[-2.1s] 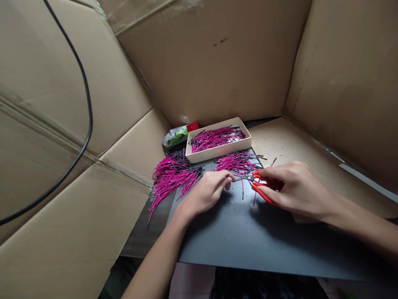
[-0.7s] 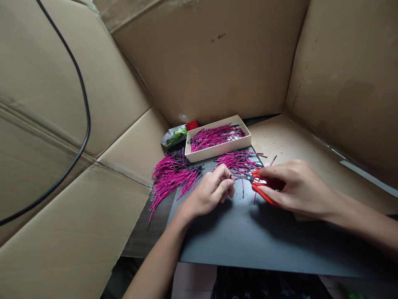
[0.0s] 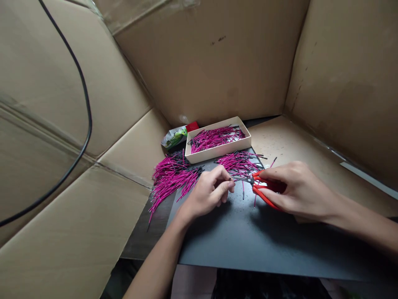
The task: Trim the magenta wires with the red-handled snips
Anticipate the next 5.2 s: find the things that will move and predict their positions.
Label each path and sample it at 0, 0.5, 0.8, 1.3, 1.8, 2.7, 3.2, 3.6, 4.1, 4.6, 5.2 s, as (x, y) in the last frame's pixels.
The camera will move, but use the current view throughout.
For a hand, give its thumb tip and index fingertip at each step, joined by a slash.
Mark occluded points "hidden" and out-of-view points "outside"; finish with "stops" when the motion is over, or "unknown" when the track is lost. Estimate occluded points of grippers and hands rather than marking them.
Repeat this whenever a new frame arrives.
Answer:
small bunch of magenta wires: (234, 180) (234, 181) (234, 181) (234, 181) (234, 183) (234, 182) (234, 183) (234, 183) (187, 169) hidden hidden
left hand: (233, 183)/(229, 187) (235, 184)/(230, 189) (234, 184)/(233, 188) (234, 184)/(233, 188) (236, 186)/(232, 187) (236, 186)/(230, 188) (237, 187)/(231, 188) (237, 187)/(230, 189) (194, 169)/(192, 171) (230, 178)/(230, 177) (223, 172)/(231, 170)

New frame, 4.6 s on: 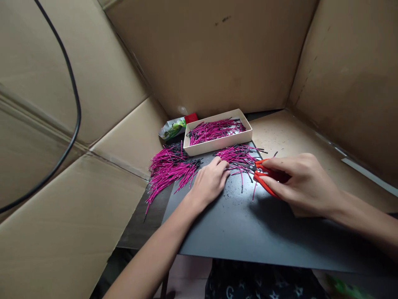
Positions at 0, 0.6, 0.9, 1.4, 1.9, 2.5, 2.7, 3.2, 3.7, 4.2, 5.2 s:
small bunch of magenta wires: hidden hidden (233, 161) (234, 161) (235, 163) (237, 166) (237, 166) (238, 166) (239, 167) stops
left hand: (229, 172)/(229, 171) (222, 166)/(230, 164) (225, 169)/(236, 164) (232, 162)/(236, 164) (233, 166)/(234, 165) (235, 169)/(237, 170) (235, 169)/(236, 171) (235, 169)/(239, 172) stops
right hand: (263, 177)/(262, 177) (262, 177)/(261, 176) (263, 177)/(262, 175) (263, 176)/(262, 177) (264, 173)/(260, 169) (264, 176)/(265, 178) (264, 176)/(265, 178) (264, 176)/(262, 176) (264, 175)/(261, 175) stops

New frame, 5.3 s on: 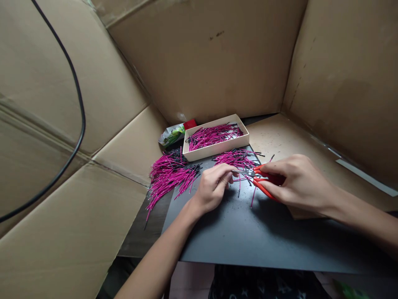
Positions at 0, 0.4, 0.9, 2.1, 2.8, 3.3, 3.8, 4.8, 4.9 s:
red-handled snips: (261, 177) (261, 177) (262, 178) (262, 176) (262, 175) (262, 171) (264, 168) (262, 174) (262, 175)
small bunch of magenta wires: (239, 172) (239, 173) (240, 174) (239, 173) (239, 173) (189, 159) hidden hidden hidden
left hand: (232, 173)/(239, 175) (232, 174)/(239, 175) (234, 174)/(240, 178) (235, 174)/(240, 179) (235, 175)/(239, 179) (202, 161)/(201, 164) (230, 174)/(239, 165) (232, 172)/(233, 173) (232, 173)/(234, 175)
right hand: (261, 180)/(257, 177) (261, 180)/(257, 176) (261, 181)/(257, 176) (261, 180)/(258, 176) (260, 180)/(257, 177) (262, 175)/(260, 175) (262, 172)/(262, 172) (263, 178)/(261, 175) (262, 179)/(260, 176)

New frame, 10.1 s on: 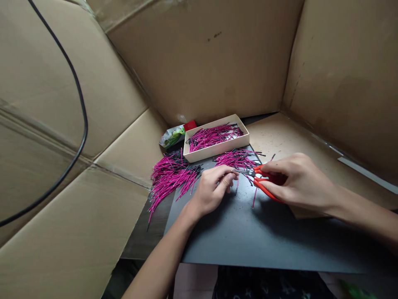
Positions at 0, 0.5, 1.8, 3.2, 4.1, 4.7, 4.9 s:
small bunch of magenta wires: (238, 172) (238, 173) (236, 172) (213, 171) hidden hidden hidden
small bunch of magenta wires: hidden hidden hidden hidden (224, 172) (228, 181) (233, 186)
left hand: (234, 175)/(239, 179) (235, 176)/(239, 180) (235, 176)/(236, 180) (218, 172)/(217, 171) (217, 171)/(217, 169) (226, 177)/(226, 177) (233, 182)/(234, 181)

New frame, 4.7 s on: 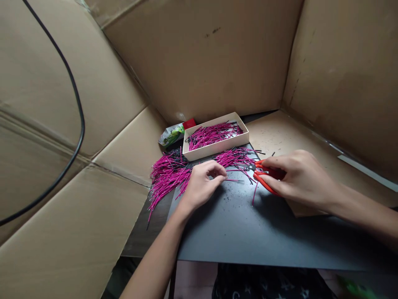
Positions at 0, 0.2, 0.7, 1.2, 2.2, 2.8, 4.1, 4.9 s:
small bunch of magenta wires: (228, 179) (233, 185) (234, 172) (234, 171) (236, 173) stops
left hand: (226, 176)/(225, 176) (232, 181)/(233, 179) (235, 175)/(235, 178) (234, 175)/(231, 176) (234, 175)/(234, 177) (234, 175)/(236, 177) stops
right hand: (261, 175)/(260, 174) (262, 174)/(260, 173) (262, 177)/(258, 174) (260, 180)/(255, 176) (260, 182)/(253, 179) stops

